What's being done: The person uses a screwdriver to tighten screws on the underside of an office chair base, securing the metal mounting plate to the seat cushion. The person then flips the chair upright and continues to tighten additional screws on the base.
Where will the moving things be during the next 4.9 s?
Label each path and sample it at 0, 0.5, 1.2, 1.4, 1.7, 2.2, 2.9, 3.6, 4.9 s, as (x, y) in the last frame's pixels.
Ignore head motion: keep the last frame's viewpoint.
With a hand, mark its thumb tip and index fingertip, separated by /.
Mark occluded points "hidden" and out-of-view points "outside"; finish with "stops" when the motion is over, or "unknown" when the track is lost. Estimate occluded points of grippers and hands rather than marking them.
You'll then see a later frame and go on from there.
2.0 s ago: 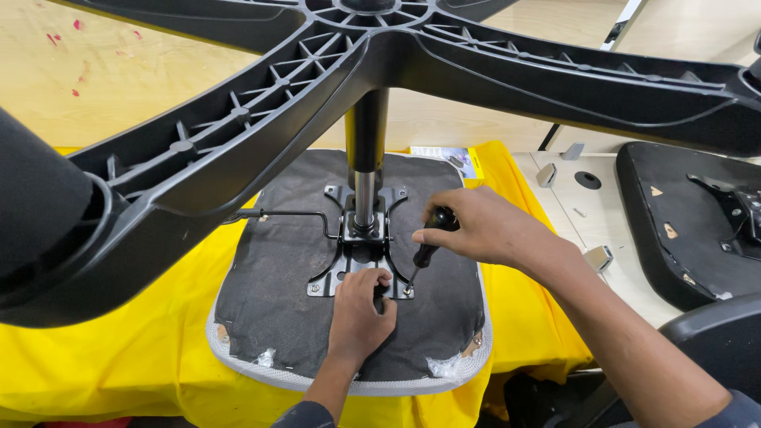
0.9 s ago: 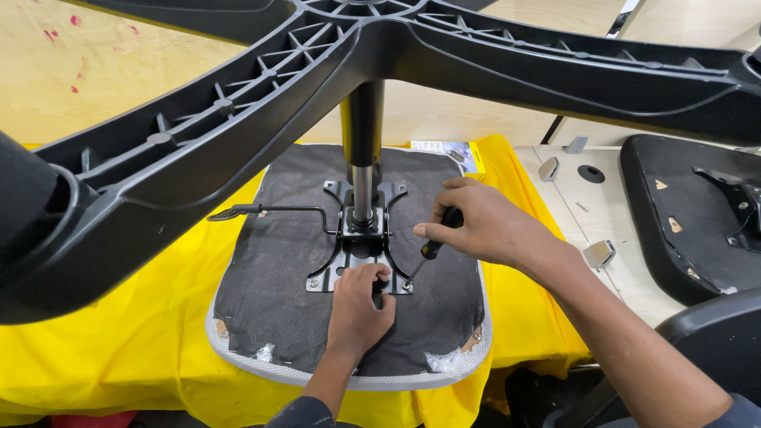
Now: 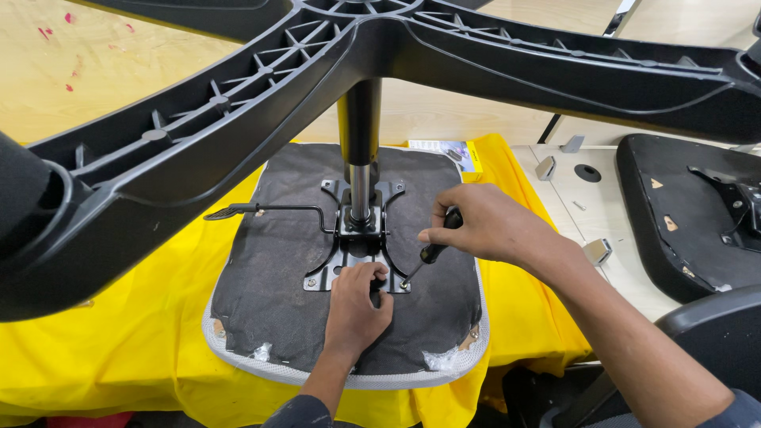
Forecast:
black-handled screwdriver: (433, 248) (433, 251) (428, 251) (424, 247) (423, 247) (421, 243) (420, 240) (414, 242) (412, 245)
right hand: (426, 241)/(449, 233) (425, 250)/(447, 234) (427, 246)/(429, 227) (438, 245)/(419, 224) (420, 239)/(430, 219) (412, 230)/(429, 210) (432, 229)/(416, 205) (412, 231)/(415, 184) (403, 228)/(412, 188)

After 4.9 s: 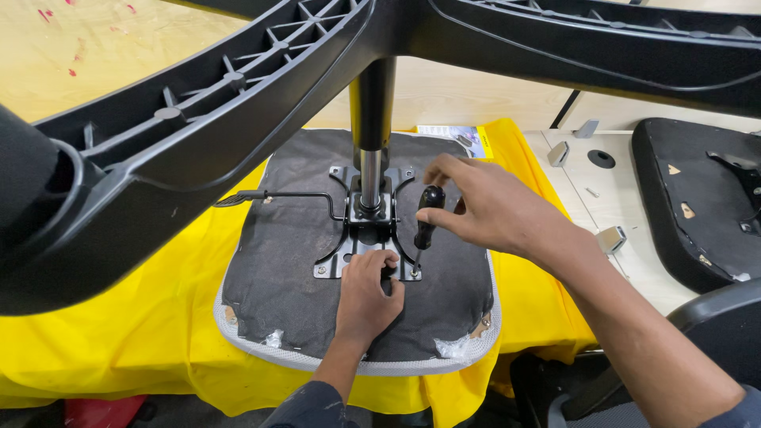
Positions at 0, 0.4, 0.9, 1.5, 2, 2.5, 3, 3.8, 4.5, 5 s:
right hand: (416, 214)/(426, 174) (432, 217)/(442, 183) (443, 208)/(424, 187) (431, 212)/(457, 205) (432, 209)/(428, 183) (432, 207)/(451, 193) (435, 223)/(418, 200) (441, 224)/(425, 201) (431, 216)/(429, 187) (441, 227)/(434, 202)

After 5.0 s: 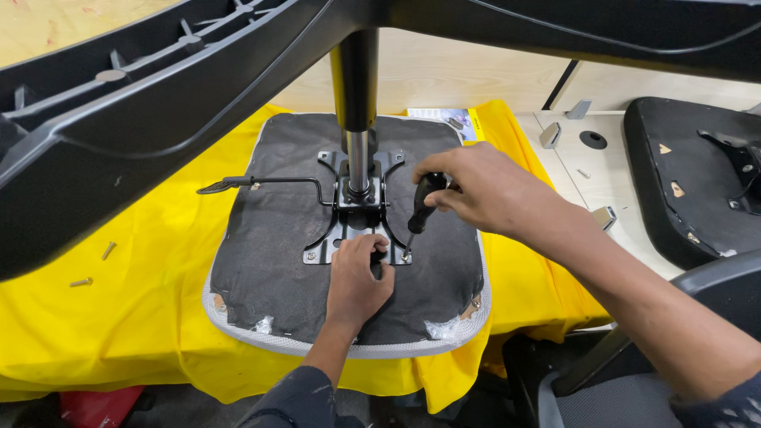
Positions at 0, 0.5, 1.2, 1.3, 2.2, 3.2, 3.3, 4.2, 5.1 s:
black-handled screwdriver: (420, 214) (421, 210) (418, 218) (419, 218) (396, 213) (411, 215) (410, 213) (413, 213) (445, 227)
left hand: (386, 265)/(385, 246) (387, 266)/(385, 246) (386, 266)/(386, 247) (386, 267)/(386, 248) (395, 262)/(395, 253) (385, 251)/(370, 229) (384, 251)/(371, 229) (376, 248)/(370, 231) (371, 258)/(374, 234)
right hand: (428, 204)/(421, 180) (407, 191)/(442, 179) (419, 213)/(406, 192) (416, 214)/(408, 193) (396, 219)/(385, 196) (403, 205)/(411, 184) (404, 204)/(415, 187) (404, 197)/(428, 182) (434, 196)/(479, 207)

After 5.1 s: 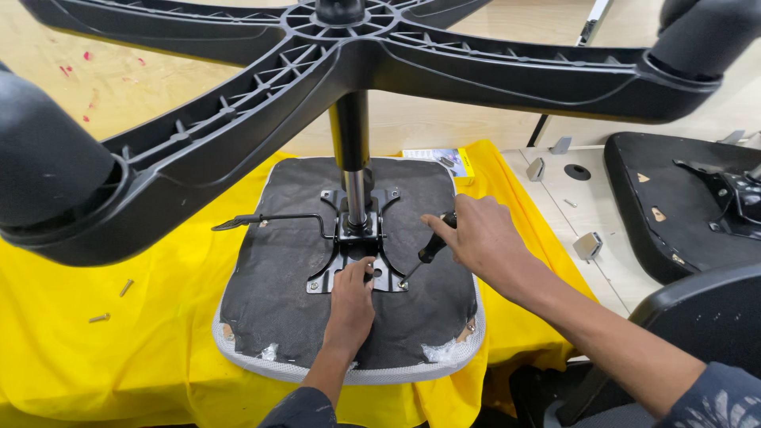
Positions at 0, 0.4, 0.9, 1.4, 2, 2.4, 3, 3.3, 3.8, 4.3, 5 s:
black-handled screwdriver: (432, 247) (431, 264) (381, 264) (332, 316) (256, 326) (165, 307) (126, 301) (125, 304) (117, 311) stops
left hand: (373, 285)/(375, 263) (380, 292)/(376, 264) (322, 344)/(302, 315) (279, 368)/(261, 338) (249, 318)/(269, 329) (166, 316)/(176, 313) (136, 339)/(126, 307) (144, 348)/(136, 313) (185, 316)/(176, 304) (289, 324)/(267, 301) (294, 316)/(274, 288)
right hand: (424, 223)/(465, 231) (421, 239)/(457, 243) (399, 261)/(399, 261) (346, 333)/(354, 319) (265, 340)/(266, 337) (252, 319)/(276, 285) (257, 330)/(294, 277) (253, 331)/(291, 277) (309, 335)/(324, 296) (383, 311)/(407, 270) (420, 297)/(457, 269)

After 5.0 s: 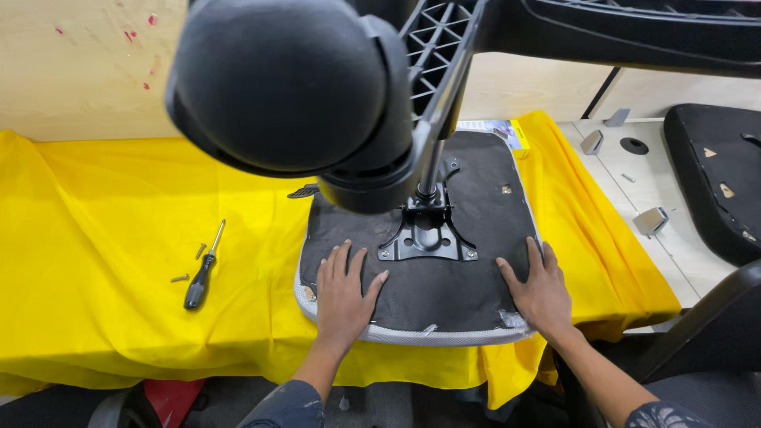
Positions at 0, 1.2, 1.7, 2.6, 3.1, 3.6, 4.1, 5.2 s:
office chair seat with wheeled base: (424, 204) (424, 204) (424, 204) (424, 204) (424, 204) (424, 204) (424, 204) (446, 212)
left hand: (383, 276)/(361, 250) (329, 251)/(304, 251) (334, 263)/(310, 249) (331, 276)/(313, 263) (334, 280)/(324, 268) (331, 284)/(309, 231) (301, 199)/(292, 208) (347, 166)/(333, 182)
right hand: (499, 264)/(534, 239) (420, 261)/(460, 227) (416, 265)/(447, 245) (406, 278)/(427, 260) (407, 281)/(427, 263) (408, 283)/(429, 265) (410, 209)/(444, 207) (433, 151)/(422, 174)

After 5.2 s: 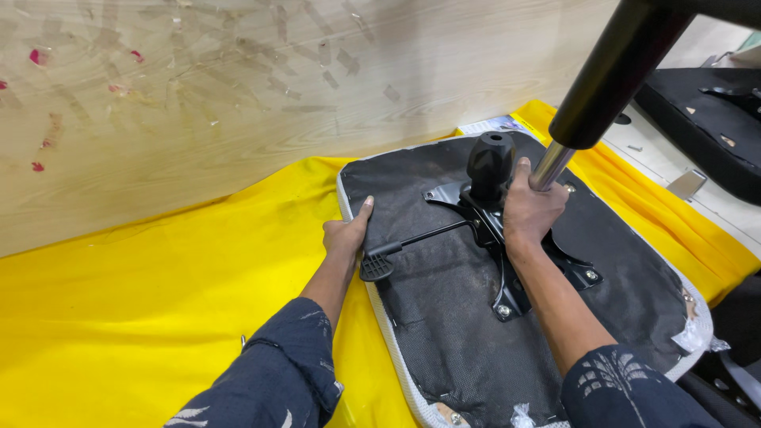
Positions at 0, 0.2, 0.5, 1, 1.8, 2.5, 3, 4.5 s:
office chair seat with wheeled base: (517, 228) (515, 228) (514, 229) (532, 228) (532, 229) (498, 221) (497, 222) (495, 228)
left hand: (373, 205)/(348, 228) (367, 202)/(342, 227) (351, 207)/(339, 230) (342, 213)/(329, 234) (355, 314)/(338, 335) (408, 391)/(391, 414) (420, 408)/outside (438, 425)/outside
right hand: (522, 161)/(512, 192) (520, 165)/(513, 194) (521, 165)/(519, 187) (543, 155)/(547, 175) (521, 152)/(548, 174) (469, 163)/(507, 174) (464, 175)/(492, 181) (454, 171)/(475, 180)

